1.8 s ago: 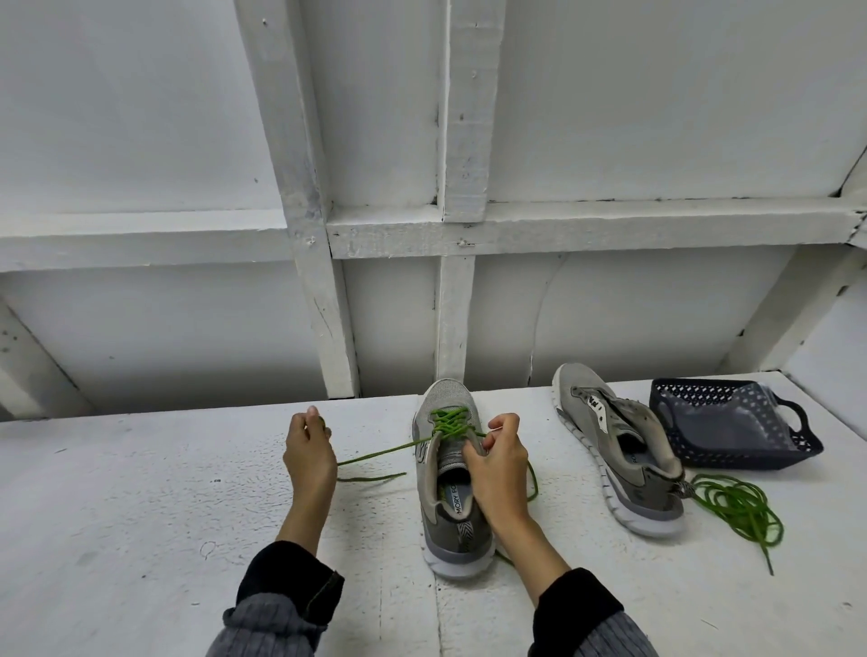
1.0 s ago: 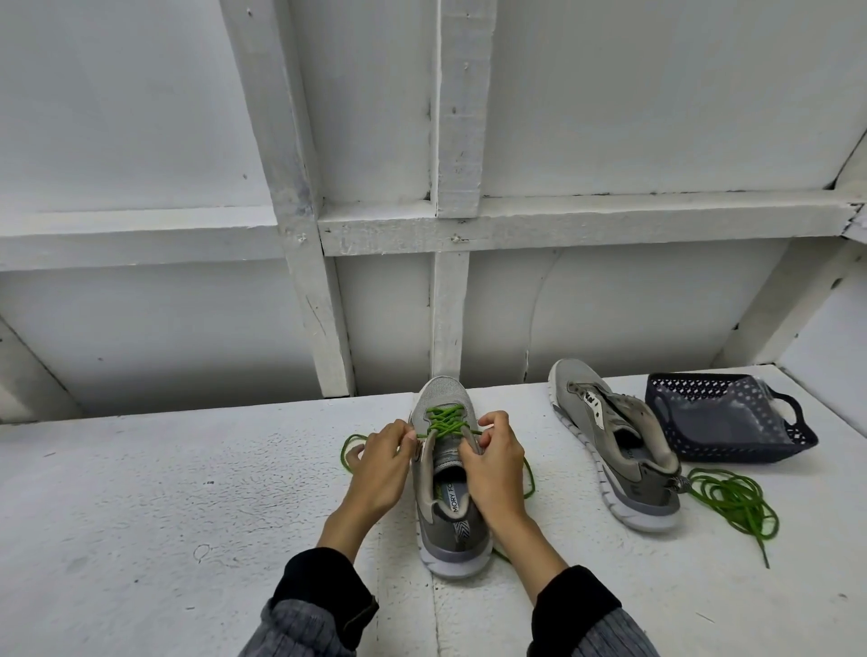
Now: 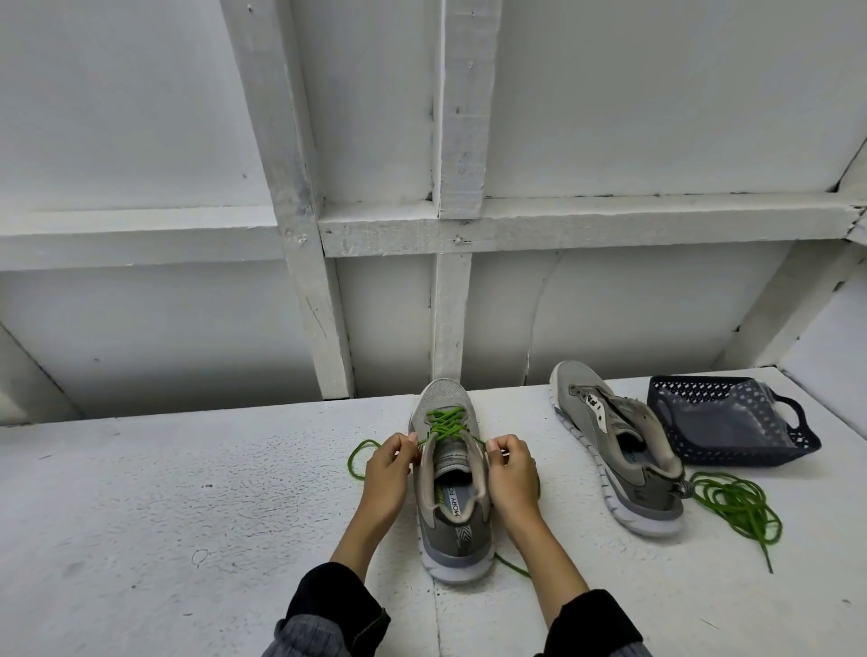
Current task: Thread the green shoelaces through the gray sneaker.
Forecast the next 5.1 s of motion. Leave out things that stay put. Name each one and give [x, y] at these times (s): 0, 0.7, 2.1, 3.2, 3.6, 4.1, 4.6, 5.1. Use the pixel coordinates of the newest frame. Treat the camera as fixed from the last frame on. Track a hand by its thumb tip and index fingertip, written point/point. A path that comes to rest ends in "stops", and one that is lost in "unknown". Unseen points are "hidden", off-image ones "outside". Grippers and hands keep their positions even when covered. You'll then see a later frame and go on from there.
left hand: [415, 432]/[414, 460] [378, 469]/[387, 463] [315, 430]/[345, 403] [421, 409]/[424, 411] [401, 409]/[407, 410] [415, 415]/[419, 406] [437, 425]/[444, 421] [462, 439]/[467, 433]
right hand: [489, 443]/[484, 453] [461, 443]/[468, 436] [462, 446]/[468, 438] [451, 426]/[448, 428] [466, 415]/[468, 411] [462, 419]/[463, 415] [464, 434]/[475, 440] [477, 439]/[470, 447]

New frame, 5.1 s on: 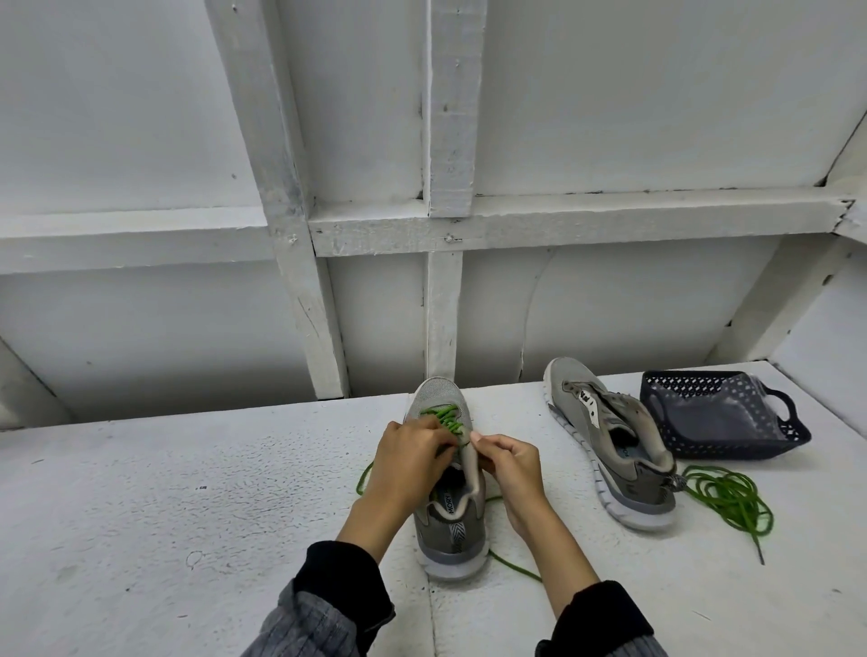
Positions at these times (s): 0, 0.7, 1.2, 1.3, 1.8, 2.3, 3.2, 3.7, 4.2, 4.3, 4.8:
gray sneaker: [447, 481] [447, 480] [445, 478] [444, 478] [403, 468] stops
green shoelace: [446, 420] [443, 419] [440, 424] [441, 424] [403, 416] stops
left hand: [455, 437]/[461, 431] [458, 439]/[460, 438] [431, 447]/[422, 416] [422, 449]/[414, 417] [383, 432]/[384, 434] [380, 432]/[378, 430] [377, 428]/[377, 427] [378, 427]/[379, 428] stops
right hand: [470, 437]/[464, 444] [475, 444]/[466, 441] [478, 404]/[474, 408] [494, 362]/[488, 366] [448, 423]/[447, 426] [499, 352]/[482, 360] [441, 474]/[460, 482] [444, 430]/[444, 407] [439, 430]/[447, 412] [439, 429]/[442, 404] [447, 421]/[440, 410]

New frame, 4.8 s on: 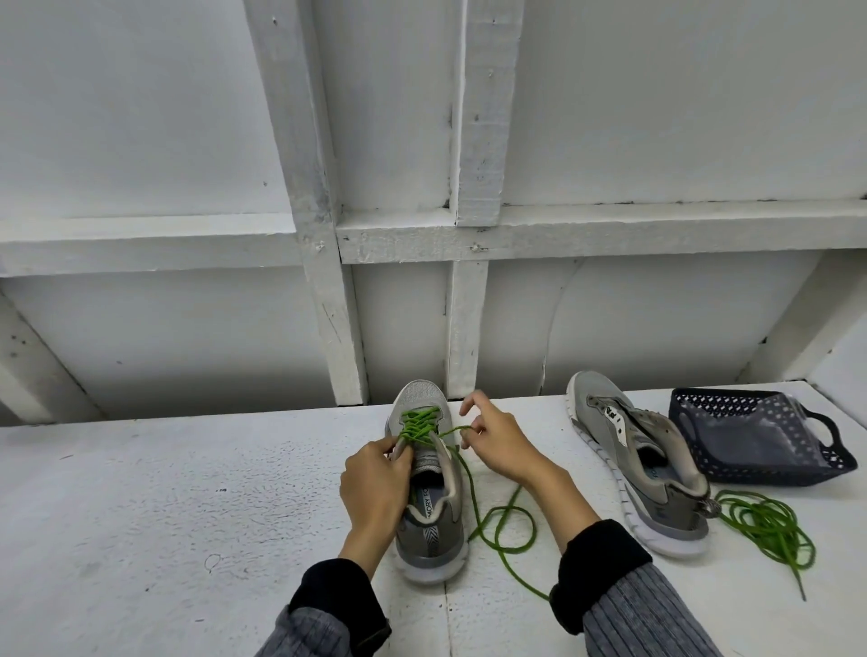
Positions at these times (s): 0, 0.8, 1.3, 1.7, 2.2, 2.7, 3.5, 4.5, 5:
gray sneaker: [427, 482] [441, 482] stops
green shoelace: [424, 427] [441, 422] [434, 423] [439, 424] [437, 425] [434, 426] [430, 427] [439, 430] [441, 430]
left hand: [405, 436]/[404, 437] [431, 406]/[438, 435] [359, 373]/[372, 398] [424, 418]/[427, 415] [410, 422]/[407, 426] [425, 451]/[417, 440] [410, 453]/[414, 463] [352, 423]/[361, 427] [412, 447]/[415, 463]
right hand: [468, 433]/[461, 422] [458, 396]/[466, 406] [508, 451]/[509, 441] [478, 432]/[461, 386] [479, 426]/[472, 428] [444, 443]/[444, 447] [429, 436]/[430, 436] [428, 460]/[469, 424] [455, 444]/[491, 432]

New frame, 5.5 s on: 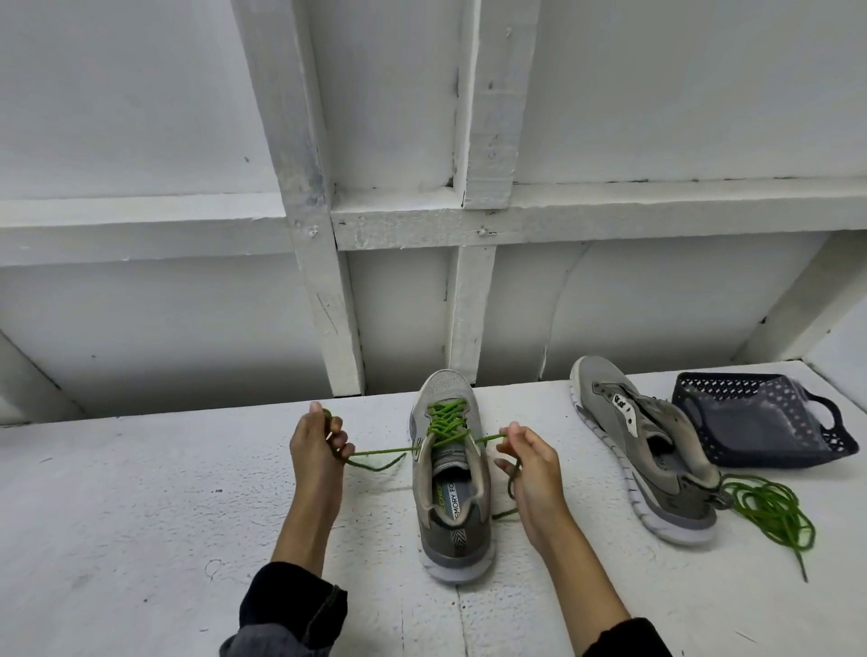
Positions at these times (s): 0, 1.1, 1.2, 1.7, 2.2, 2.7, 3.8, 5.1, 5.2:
gray sneaker: [450, 478] [454, 476] [454, 477] [453, 483] [453, 489] [453, 493] [443, 547] [449, 580] [447, 580]
green shoelace: [447, 423] [449, 429] [449, 430] [448, 438] [448, 439] [449, 442] [438, 487] [443, 511] [442, 510]
left hand: [317, 404]/[328, 423] [427, 409]/[432, 411] [422, 413]/[429, 412] [430, 420]/[439, 419] [431, 430]/[445, 423] [431, 439]/[436, 432] [412, 474]/[419, 483] [430, 507]/[438, 512] [428, 505]/[435, 509]
right hand: [508, 426]/[500, 439] [466, 407]/[457, 410] [467, 411]/[457, 411] [458, 422]/[453, 420] [461, 434]/[450, 427] [464, 430]/[455, 432] [454, 468]/[448, 474] [461, 503]/[451, 506] [464, 500]/[454, 506]

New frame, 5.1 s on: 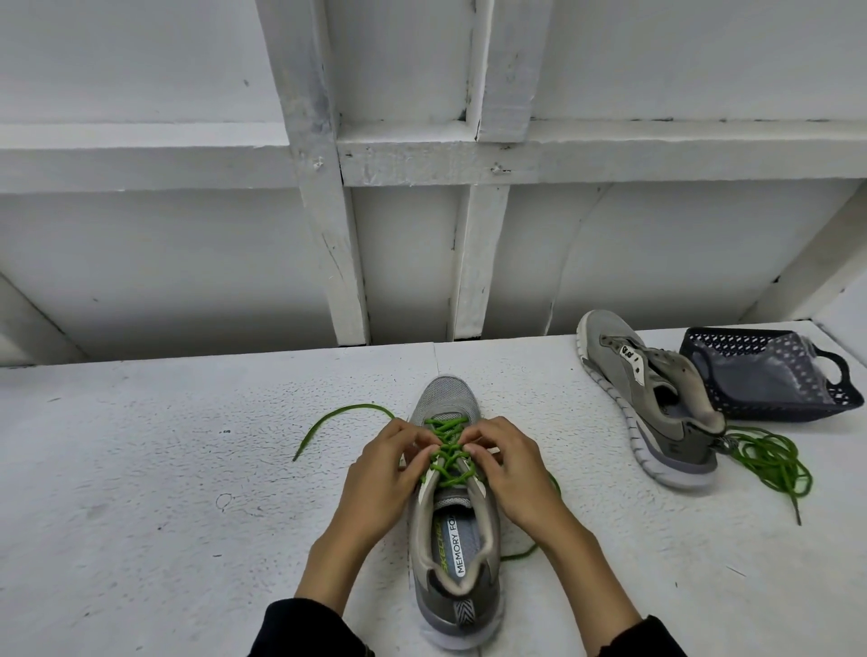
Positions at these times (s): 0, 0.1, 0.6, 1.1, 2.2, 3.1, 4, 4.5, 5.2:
gray sneaker: [454, 512] [452, 512] [451, 487] [441, 480] [441, 481] [442, 484] [440, 475] [441, 475] [434, 464]
green shoelace: [448, 450] [448, 449] [447, 430] [441, 420] [445, 421] [443, 428] [434, 422] stops
left hand: [436, 446]/[444, 450] [434, 444]/[441, 447] [425, 416]/[435, 421] [418, 424]/[422, 427] [422, 415]/[427, 424] [425, 436]/[435, 430] [408, 409]/[418, 411] [391, 413]/[407, 415] [388, 413]/[391, 426]
right hand: [467, 443]/[457, 445] [469, 441]/[460, 444] [468, 411]/[459, 418] [470, 426]/[464, 426] [471, 412]/[465, 426] [469, 444]/[462, 433] [480, 409]/[466, 415] [474, 412]/[466, 418] [486, 429]/[486, 440]

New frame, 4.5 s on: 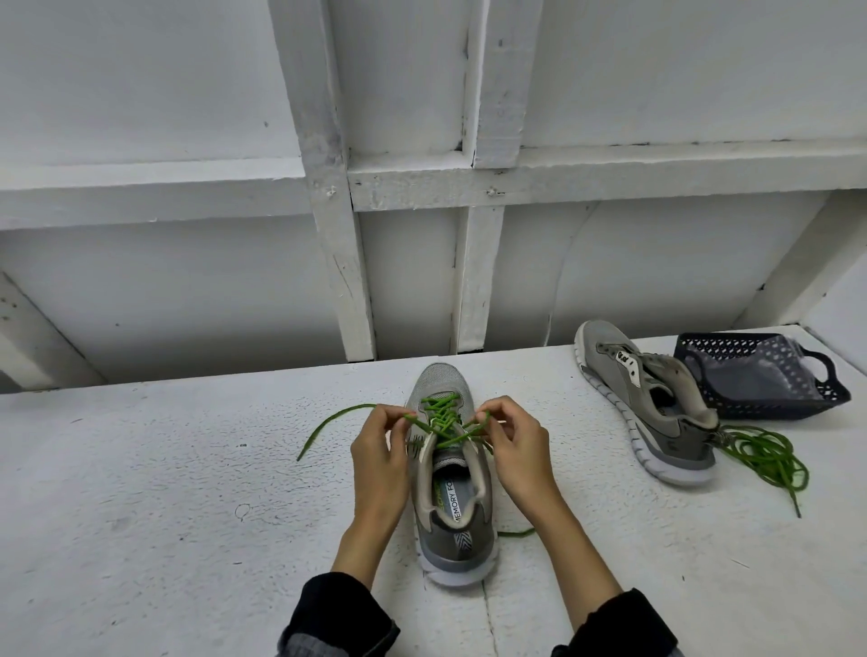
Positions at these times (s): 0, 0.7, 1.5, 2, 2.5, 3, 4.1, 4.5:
gray sneaker: [451, 475] [445, 467] [443, 466] [449, 455] stops
green shoelace: [444, 421] [446, 418] [448, 404] stops
left hand: [402, 419]/[417, 420] [399, 419]/[403, 431] [430, 434]/[429, 428] [444, 433]/[448, 420] [437, 444]/[436, 431] [445, 425]/[438, 418] [436, 432]/[438, 416] [438, 418]/[435, 414]
right hand: [480, 415]/[473, 421] [492, 431]/[493, 441] [464, 435]/[472, 436] [473, 426]/[484, 422] [477, 432]/[462, 425] [460, 432]/[464, 421] [474, 425]/[472, 424] [467, 422]/[469, 420]

